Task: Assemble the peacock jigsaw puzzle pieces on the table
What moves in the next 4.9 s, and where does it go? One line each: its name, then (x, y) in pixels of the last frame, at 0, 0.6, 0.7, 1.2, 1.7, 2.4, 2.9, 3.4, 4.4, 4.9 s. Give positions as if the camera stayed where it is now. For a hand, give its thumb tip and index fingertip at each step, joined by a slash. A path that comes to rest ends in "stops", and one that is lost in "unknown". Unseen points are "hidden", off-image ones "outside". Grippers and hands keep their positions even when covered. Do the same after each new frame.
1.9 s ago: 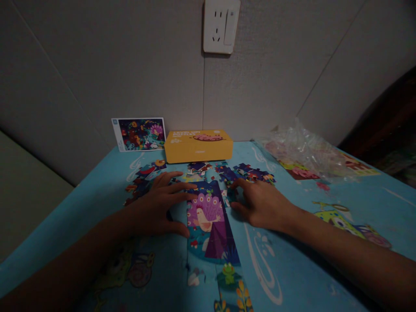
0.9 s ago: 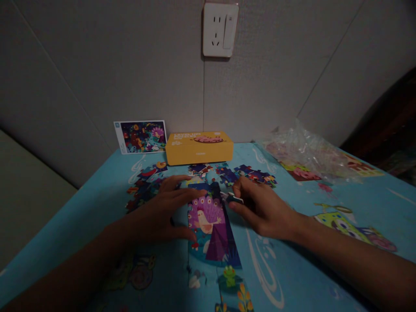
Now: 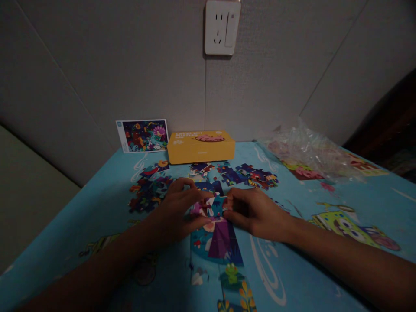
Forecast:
teal puzzle piece with white rabbit: (216, 206) (217, 213) (216, 214) (182, 227) (186, 226) (182, 232) (181, 232) (183, 223) (182, 218) hidden
left hand: (206, 216)/(211, 200) (205, 219)/(218, 212) (202, 218)/(213, 212) (187, 204)/(186, 202) (186, 236)/(187, 209) (186, 216)/(176, 216) (185, 217)/(172, 214) (185, 243)/(184, 213) (187, 230)/(184, 214) (195, 247)/(203, 216)
right hand: (226, 215)/(228, 214) (225, 214)/(227, 217) (224, 215)/(229, 216) (226, 227)/(216, 220) (233, 243)/(219, 240) (269, 309)/(217, 281) (263, 306)/(216, 278) (253, 307)/(213, 272) (246, 306)/(216, 261) outside/(217, 258)

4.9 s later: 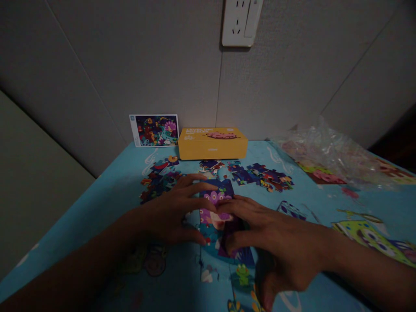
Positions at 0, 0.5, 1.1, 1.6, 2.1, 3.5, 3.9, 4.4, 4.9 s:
dark blue puzzle piece with green leaf: (242, 177) (242, 177) (242, 177) (242, 177) (241, 179) (229, 201) (228, 201) (227, 204) (225, 210)
left hand: (205, 243)/(214, 213) (204, 252)/(219, 202) (206, 242)/(214, 196) (206, 244)/(216, 199) (204, 245)/(217, 202) (202, 225)/(219, 206) (204, 226)/(218, 205) (211, 205)/(210, 206) (211, 204)/(211, 206)
right hand: outside/(228, 256) outside/(228, 240) (243, 191)/(238, 176) (243, 191)/(238, 176) (243, 189)/(241, 174) (240, 208)/(230, 189) (238, 210)/(230, 190) (231, 225)/(225, 195) (229, 235)/(226, 205)

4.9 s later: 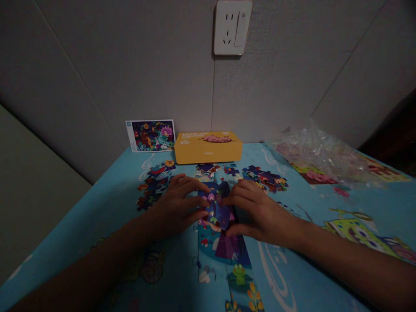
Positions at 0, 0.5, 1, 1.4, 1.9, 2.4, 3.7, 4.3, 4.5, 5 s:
dark blue puzzle piece with green leaf: (220, 214) (218, 216) (220, 202) (228, 188) (232, 181) (232, 181) (230, 183) (225, 186) (225, 189) (218, 206)
left hand: (206, 208)/(207, 210) (203, 207)/(206, 208) (202, 205)/(209, 204) (202, 213)/(209, 207) (204, 220)/(211, 209) (203, 225)/(212, 209) (193, 199)/(200, 191) (195, 203)/(202, 193) (198, 206)/(205, 197) (212, 222)/(216, 191)
right hand: (225, 239)/(221, 208) (228, 228)/(223, 212) (228, 211)/(233, 204) (235, 196)/(241, 193) (242, 187)/(243, 189) (246, 185)/(243, 181) (250, 184)/(243, 181) (237, 196)/(230, 180) (235, 199)/(228, 191) (229, 216)/(226, 200)

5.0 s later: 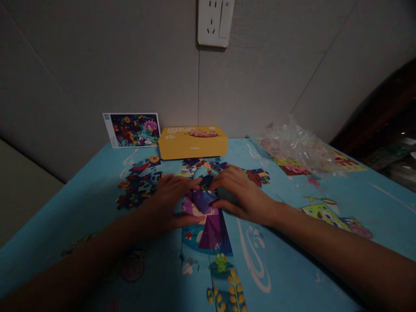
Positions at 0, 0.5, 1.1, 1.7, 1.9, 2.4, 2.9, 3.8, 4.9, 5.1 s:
dark blue puzzle piece with green leaf: (203, 199) (197, 198) (196, 198) (190, 196) (188, 195) (186, 194) (168, 183) stops
purple puzzle piece with red patch: hidden (239, 174) (255, 151) (231, 166) (231, 167) (226, 166) stops
dark puzzle piece with yellow-green pattern: hidden hidden (250, 180) (250, 180) (250, 180) (252, 178) (243, 177) (224, 175) stops
left hand: (197, 215)/(201, 184) (189, 197)/(194, 197) (187, 197)/(193, 196) (190, 200)/(203, 195) (188, 200)/(201, 197) (187, 199)/(199, 199) (162, 171)/(170, 168) (163, 187)/(167, 167) (152, 181)/(152, 179) (133, 165)/(138, 162)
right hand: (213, 207)/(211, 192) (242, 169)/(240, 154) (251, 146)/(251, 145) (232, 168)/(232, 165) (239, 167)/(241, 149) (255, 185)/(248, 170) (245, 178)/(245, 171) (228, 179)/(224, 174) stops

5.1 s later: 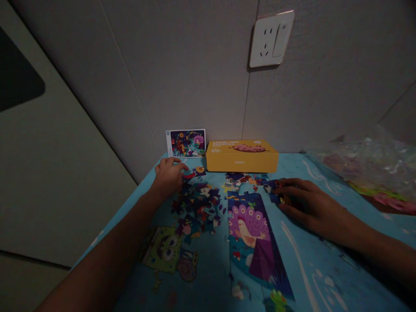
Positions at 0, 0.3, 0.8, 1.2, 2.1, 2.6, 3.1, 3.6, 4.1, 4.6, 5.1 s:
light blue puzzle piece with white shape: hidden hidden hidden hidden hidden (230, 182) (230, 182) (230, 182) (223, 185) stops
left hand: (183, 174)/(186, 171) (187, 178)/(180, 177) (203, 181)/(202, 176) (235, 209)/(237, 190) (235, 207)/(241, 187) (234, 204)/(232, 184) (232, 204)/(233, 187) (231, 203)/(232, 191) (223, 189)/(223, 183) (218, 187)/(218, 179) (219, 185)/(213, 184)
right hand: (279, 203)/(273, 193) (279, 203)/(272, 194) (280, 203)/(273, 194) (270, 200)/(259, 185) (258, 217)/(246, 197) (262, 207)/(255, 191) (265, 204)/(261, 190) (275, 196)/(268, 189) (271, 196)/(268, 191) stops

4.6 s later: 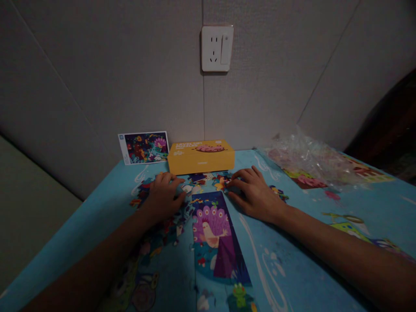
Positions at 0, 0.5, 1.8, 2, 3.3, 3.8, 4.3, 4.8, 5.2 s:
light blue puzzle piece with white shape: (187, 189) (188, 189) (210, 238) (209, 240) outside outside stops
left hand: (183, 191)/(183, 183) (184, 189)/(179, 189) (198, 233)/(201, 228) (196, 237)/(198, 231) outside outside outside/(230, 311) outside outside
right hand: (230, 193)/(227, 188) (230, 192)/(227, 188) (227, 239)/(220, 230) (229, 247)/(217, 229) stops

